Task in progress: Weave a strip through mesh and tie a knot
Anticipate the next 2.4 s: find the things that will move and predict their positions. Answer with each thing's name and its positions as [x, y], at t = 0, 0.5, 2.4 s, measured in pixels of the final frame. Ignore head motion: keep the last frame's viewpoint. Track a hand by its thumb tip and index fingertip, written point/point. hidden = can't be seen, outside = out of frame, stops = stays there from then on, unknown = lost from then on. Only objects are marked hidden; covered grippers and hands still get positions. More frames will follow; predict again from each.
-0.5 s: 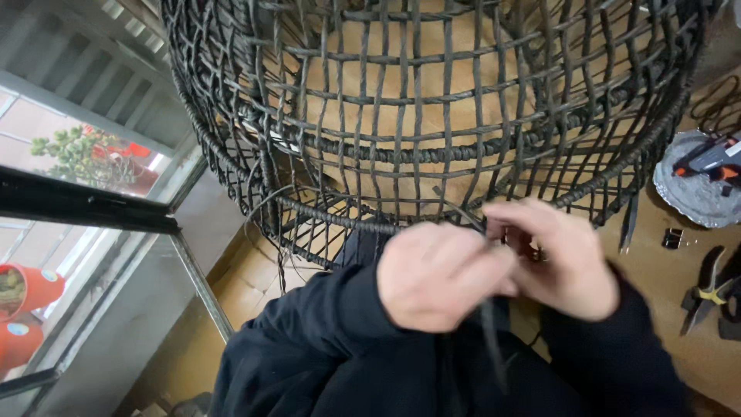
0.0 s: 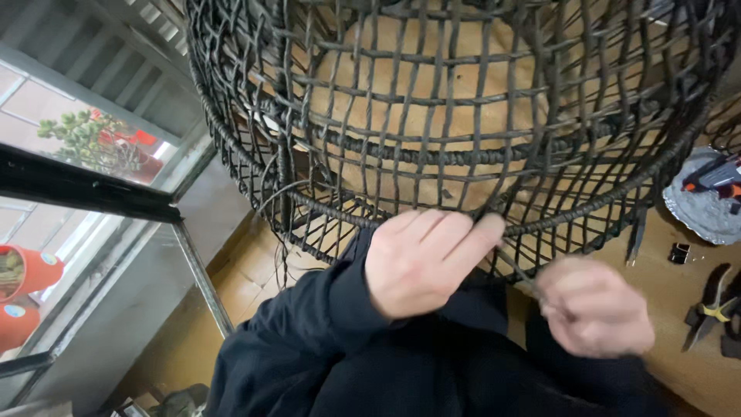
dark weaving strip: [520, 275] [526, 285] [488, 288]
left hand: [493, 257]/[495, 239] [487, 249]/[493, 237] [500, 346]/[521, 325]
right hand: [571, 323]/[572, 326] [591, 342]/[563, 323] [488, 252]/[480, 239]

